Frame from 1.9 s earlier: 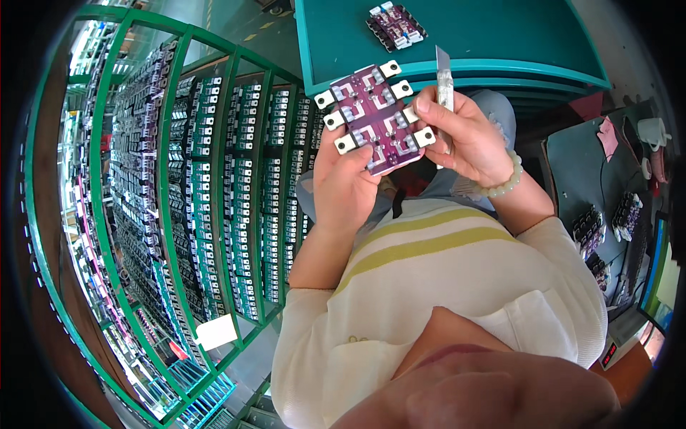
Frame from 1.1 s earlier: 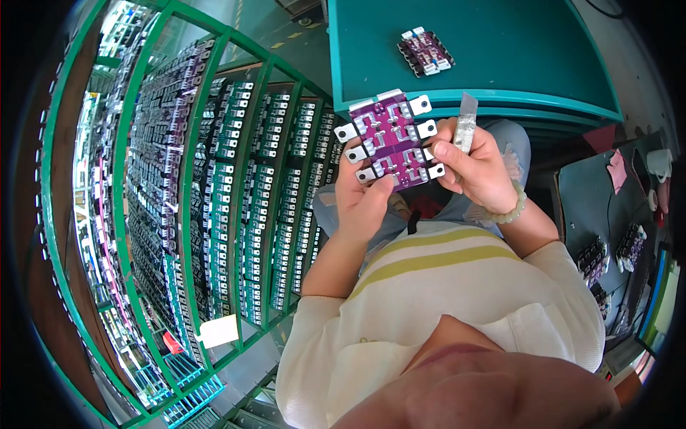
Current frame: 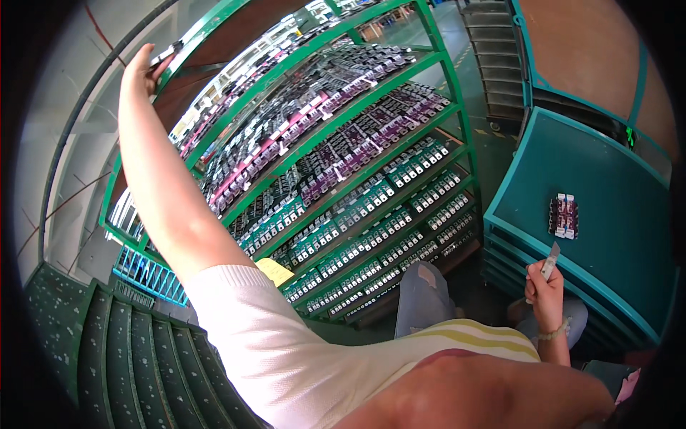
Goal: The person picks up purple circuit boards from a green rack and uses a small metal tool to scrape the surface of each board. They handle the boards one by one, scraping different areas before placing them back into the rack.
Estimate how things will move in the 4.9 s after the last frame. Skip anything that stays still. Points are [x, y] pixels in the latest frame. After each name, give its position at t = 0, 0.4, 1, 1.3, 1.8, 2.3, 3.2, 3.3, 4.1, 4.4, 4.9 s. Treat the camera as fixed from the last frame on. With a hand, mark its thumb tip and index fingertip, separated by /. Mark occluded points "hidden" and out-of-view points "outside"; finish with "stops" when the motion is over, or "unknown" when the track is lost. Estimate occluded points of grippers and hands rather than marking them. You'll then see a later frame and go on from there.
purple circuit board: [565, 216] [565, 216] [568, 212] [565, 213] [515, 260] [516, 259] [532, 265] stops
metal scraper blade with taped handle: [548, 267] [558, 274] [551, 272] [546, 271] [538, 268] [557, 274] [572, 283] [570, 283] [561, 286] stops
right hand: [534, 267]/[535, 273] [543, 272]/[542, 277] [551, 229]/[578, 224] [556, 228]/[582, 219] [519, 295]/[530, 246] [539, 273]/[531, 270] [564, 278]/[547, 275] [561, 281]/[546, 274] [537, 290]/[537, 277] stops

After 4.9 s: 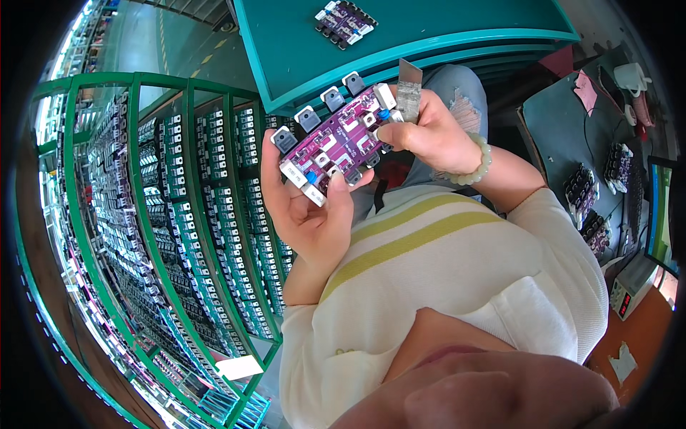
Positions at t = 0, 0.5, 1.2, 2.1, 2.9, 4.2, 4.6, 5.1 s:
purple circuit board: [339, 140] [338, 136] [334, 136] [312, 140] [304, 146] [305, 149] [306, 149] [332, 151]
metal scraper blade with taped handle: [408, 95] [407, 95] [404, 91] [419, 82] [367, 133] [364, 118] [397, 92] [394, 88]
left hand: [341, 175]/[264, 135] [329, 166]/[269, 127] [324, 165]/[270, 131] [313, 174]/[245, 151] [312, 181]/[239, 167] [310, 184]/[247, 168] [319, 184]/[259, 176] [352, 191]/[353, 193]
right hand: [380, 133]/[367, 124] [383, 131]/[367, 122] [376, 120]/[365, 122] [400, 95]/[387, 99] [365, 148]/[371, 124] [372, 123]/[361, 124] [390, 88]/[367, 105] [370, 101]/[355, 111]

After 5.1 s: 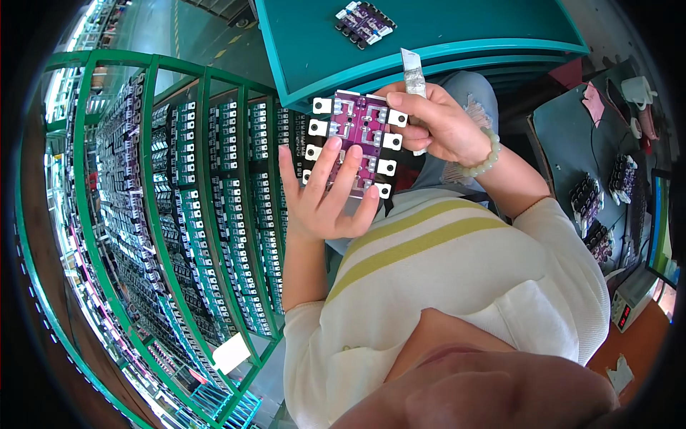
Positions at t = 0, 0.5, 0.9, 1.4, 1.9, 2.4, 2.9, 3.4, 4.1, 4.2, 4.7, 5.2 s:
purple circuit board: [352, 143] [347, 123] [350, 96] [356, 88] [360, 91] [360, 93] [356, 96] [329, 118] [288, 138] stops
metal scraper blade with taped handle: [415, 86] [426, 81] [436, 78] [453, 80] [461, 83] [457, 82] [455, 83] [430, 71] [382, 144] stops
left hand: [368, 183]/[371, 184] [324, 153]/[265, 132] [340, 150]/[314, 105] [336, 145]/[315, 100] [336, 151]/[308, 105] [343, 153]/[313, 106] [342, 154]/[315, 108] [337, 135]/[328, 102] [330, 152]/[281, 129] [329, 151]/[281, 129] [327, 152]/[273, 130] [326, 154]/[271, 131]
right hand: [391, 97]/[376, 105] [399, 87]/[377, 87] [415, 76]/[387, 75] [429, 78]/[397, 67] [432, 82]/[400, 65] [430, 80]/[396, 65] [424, 85]/[396, 66] [428, 63]/[404, 38] [390, 160]/[381, 121] stops

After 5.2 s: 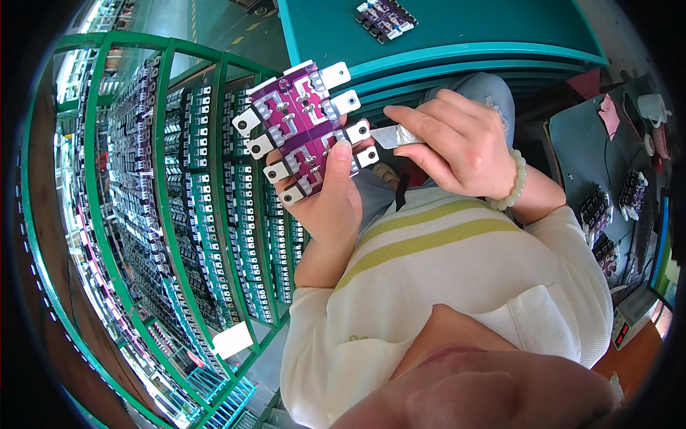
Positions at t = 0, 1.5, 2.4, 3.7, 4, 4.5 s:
purple circuit board: [305, 131] [308, 132] [321, 130] [321, 137] stops
metal scraper blade with taped handle: [400, 135] [399, 141] [431, 116] [405, 114] stops
left hand: [343, 145]/[289, 119] [344, 145]/[299, 121] [357, 144]/[316, 124] [353, 148]/[325, 113] [352, 150]/[320, 114] [350, 151]/[311, 116]
right hand: [408, 153]/[403, 116] [410, 151]/[399, 117] [419, 134]/[412, 113] [407, 127]/[401, 96] stops

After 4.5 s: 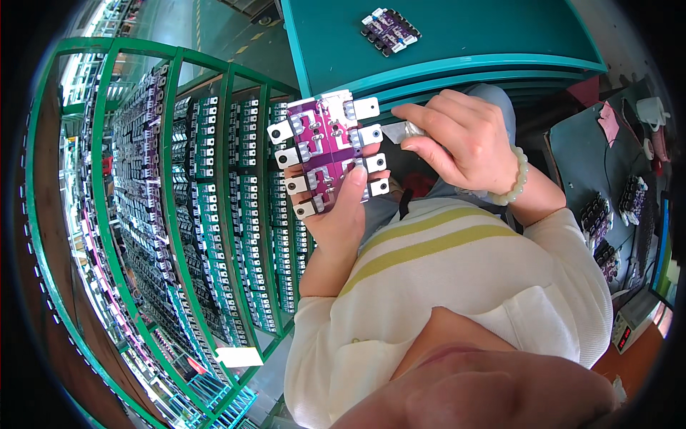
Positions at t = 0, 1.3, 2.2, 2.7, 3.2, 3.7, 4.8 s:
purple circuit board: [328, 152] [339, 164] [331, 163] [330, 162] [342, 155] [412, 177] [410, 170]
metal scraper blade with taped handle: [411, 130] [415, 134] [415, 147] [415, 144] [442, 130] [453, 101] [468, 103]
left hand: [358, 166]/[320, 131] [369, 179]/[329, 137] [361, 176]/[320, 139] [363, 173]/[324, 137] [368, 168]/[335, 142] [405, 172]/[411, 159] [399, 165]/[395, 159]
right hand: [410, 145]/[410, 116] [422, 145]/[421, 116] [417, 161]/[414, 130] [418, 160]/[415, 129] [429, 147]/[422, 125] [434, 112]/[416, 123] [440, 106]/[426, 123]

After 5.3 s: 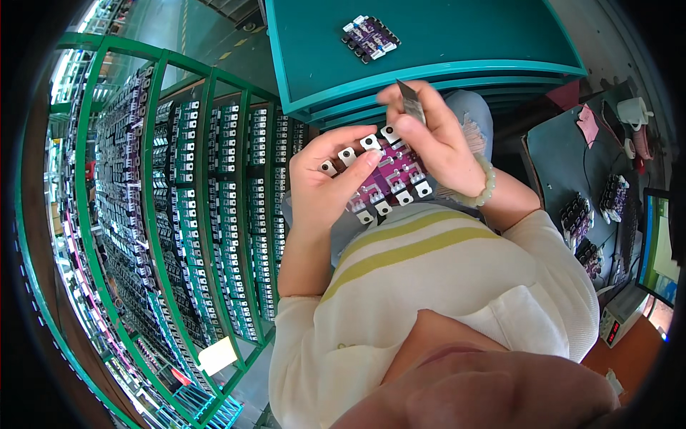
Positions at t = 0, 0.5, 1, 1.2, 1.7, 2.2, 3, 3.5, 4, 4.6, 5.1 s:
purple circuit board: [378, 174] [366, 179] [365, 182] [364, 185] [362, 183] [366, 184] [372, 185] [371, 179] stops
metal scraper blade with taped handle: [413, 106] [387, 142] [383, 145] [382, 147] [379, 146] [378, 150] [398, 118] [412, 108] [406, 103] [412, 113] [408, 95]
left hand: [373, 159]/[368, 130] [365, 162]/[349, 129] [360, 167]/[343, 137] stops
right hand: [402, 118]/[390, 109] [396, 154]/[388, 124] [395, 154]/[384, 127] [395, 157]/[383, 130] [392, 157]/[381, 131] [389, 159]/[379, 131] [375, 132]/[379, 143] [383, 116]/[393, 135] [377, 115]/[390, 133] [376, 135]/[390, 144] [388, 102]/[385, 135]

